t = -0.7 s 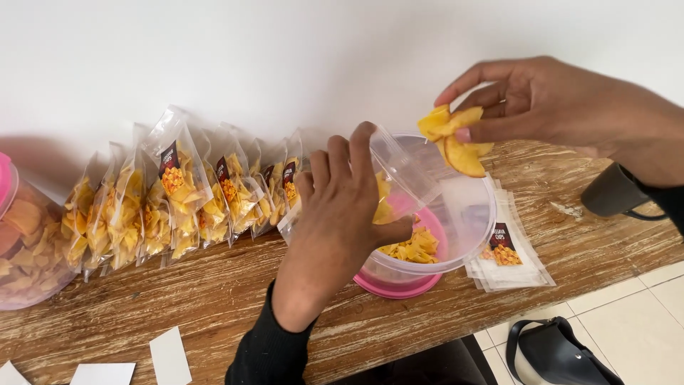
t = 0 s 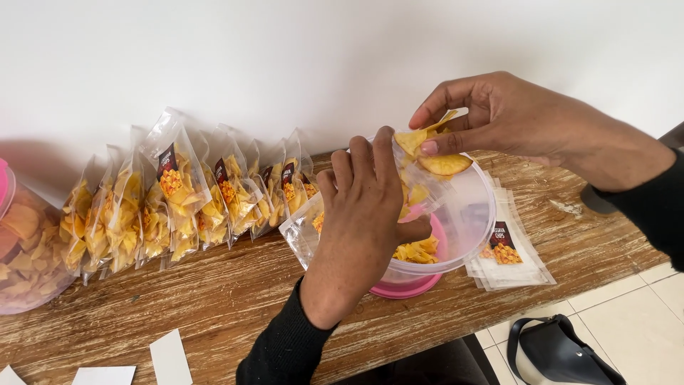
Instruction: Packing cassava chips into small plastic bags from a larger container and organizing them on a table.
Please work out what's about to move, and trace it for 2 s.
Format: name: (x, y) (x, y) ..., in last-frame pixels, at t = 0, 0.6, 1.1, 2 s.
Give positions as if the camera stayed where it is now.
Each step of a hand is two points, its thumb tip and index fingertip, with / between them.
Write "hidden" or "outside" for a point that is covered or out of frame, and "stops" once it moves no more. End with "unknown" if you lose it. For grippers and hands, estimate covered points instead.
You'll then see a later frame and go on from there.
clear plastic chip bag: (369, 205) (368, 211) (367, 206) (409, 197)
handful of yellow cassava chips: (434, 150) (438, 175) (419, 168) (421, 194)
left hand: (434, 229)/(385, 134) (438, 231)/(399, 141) (432, 224)/(396, 139) (448, 235)/(423, 133)
right hand: (430, 152)/(417, 131) (430, 167)/(420, 154) (448, 169)/(427, 154) (447, 163)/(427, 153)

